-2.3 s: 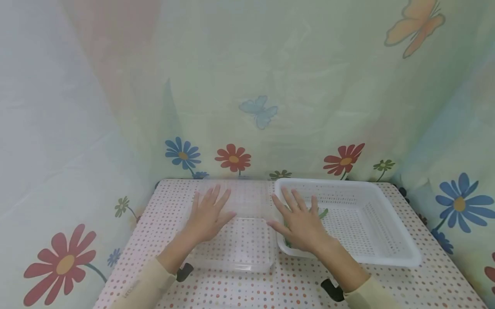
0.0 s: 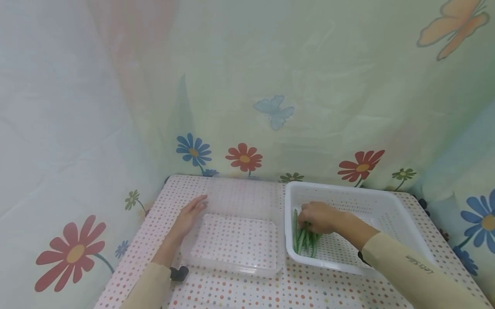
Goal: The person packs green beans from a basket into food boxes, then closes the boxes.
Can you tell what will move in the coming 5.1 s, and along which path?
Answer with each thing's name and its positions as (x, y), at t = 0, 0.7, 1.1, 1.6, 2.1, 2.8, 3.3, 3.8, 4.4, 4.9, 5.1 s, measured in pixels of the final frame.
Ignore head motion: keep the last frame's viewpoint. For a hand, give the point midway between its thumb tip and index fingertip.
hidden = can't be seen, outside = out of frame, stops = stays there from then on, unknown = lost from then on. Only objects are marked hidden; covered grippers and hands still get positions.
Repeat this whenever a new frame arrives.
green bean: (302, 235) (304, 231) (301, 220) (280, 212) (255, 221) (231, 233) (217, 235) (209, 239) (204, 235) stops
right hand: (314, 229) (322, 219) (317, 206) (295, 204) (268, 210) (244, 223) (230, 225) (221, 230) (218, 223) (219, 215) (225, 210)

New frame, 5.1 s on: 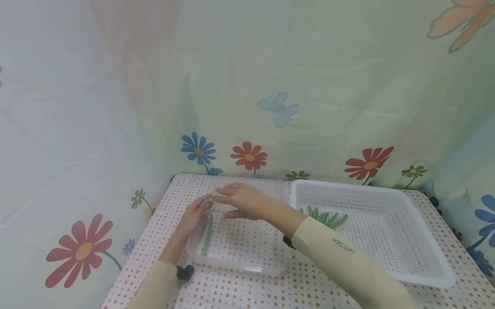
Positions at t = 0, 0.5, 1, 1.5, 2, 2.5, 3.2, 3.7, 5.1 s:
green bean: hidden hidden hidden hidden hidden hidden (311, 233) (310, 227) (305, 200)
right hand: (229, 209) (250, 199) (278, 192) (303, 203) (316, 216) (324, 227) (326, 229) (324, 225) (318, 202)

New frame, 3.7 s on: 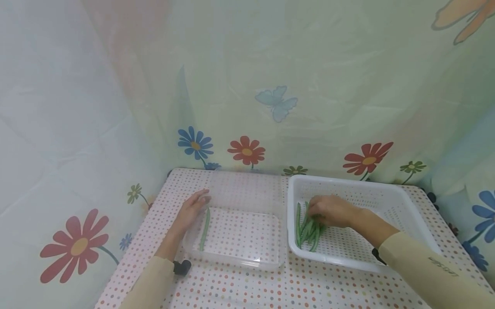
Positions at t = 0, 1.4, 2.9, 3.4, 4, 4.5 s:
green bean: (307, 223) (303, 197) (248, 208) (234, 213) (223, 217) (216, 224)
right hand: (322, 221) (315, 198) (258, 202) (245, 210) (235, 214) (226, 220)

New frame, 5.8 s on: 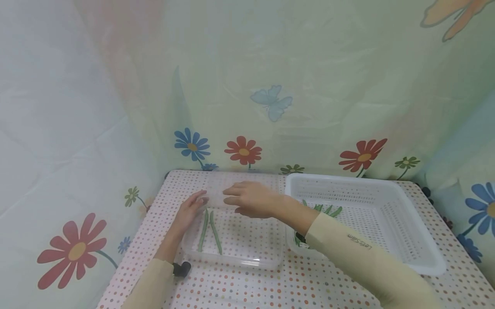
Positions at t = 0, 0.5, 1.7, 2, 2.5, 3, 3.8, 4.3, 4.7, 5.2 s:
right hand: (241, 208) (259, 202) (302, 199) (309, 199) (315, 203) (316, 210) (318, 217) stops

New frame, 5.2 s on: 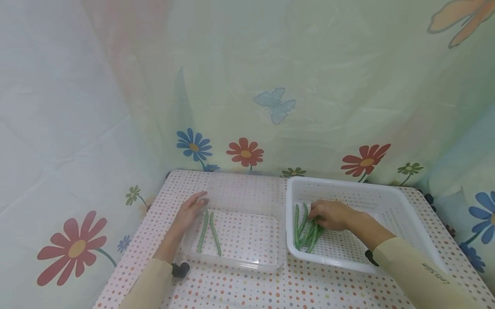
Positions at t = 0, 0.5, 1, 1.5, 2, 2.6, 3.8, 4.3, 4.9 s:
green bean: (312, 231) (311, 231) (310, 232) (311, 230) (310, 225) (305, 214) (282, 197) (268, 201) (255, 217)
right hand: (321, 223) (322, 223) (322, 224) (324, 224) (324, 218) (322, 207) (298, 192) (285, 195) (271, 207)

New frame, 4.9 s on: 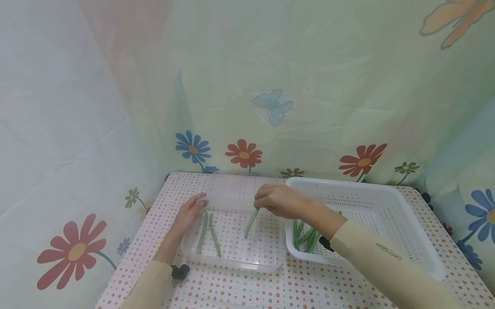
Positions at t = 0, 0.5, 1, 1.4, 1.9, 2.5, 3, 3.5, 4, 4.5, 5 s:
green bean: (254, 217) (243, 226) (234, 233) (233, 234) (225, 234) (216, 234) (223, 236) stops
right hand: (270, 208) (256, 215) (248, 221) (246, 223) (240, 222) (232, 223) (229, 221) (235, 217) (246, 215) (252, 211) (260, 208)

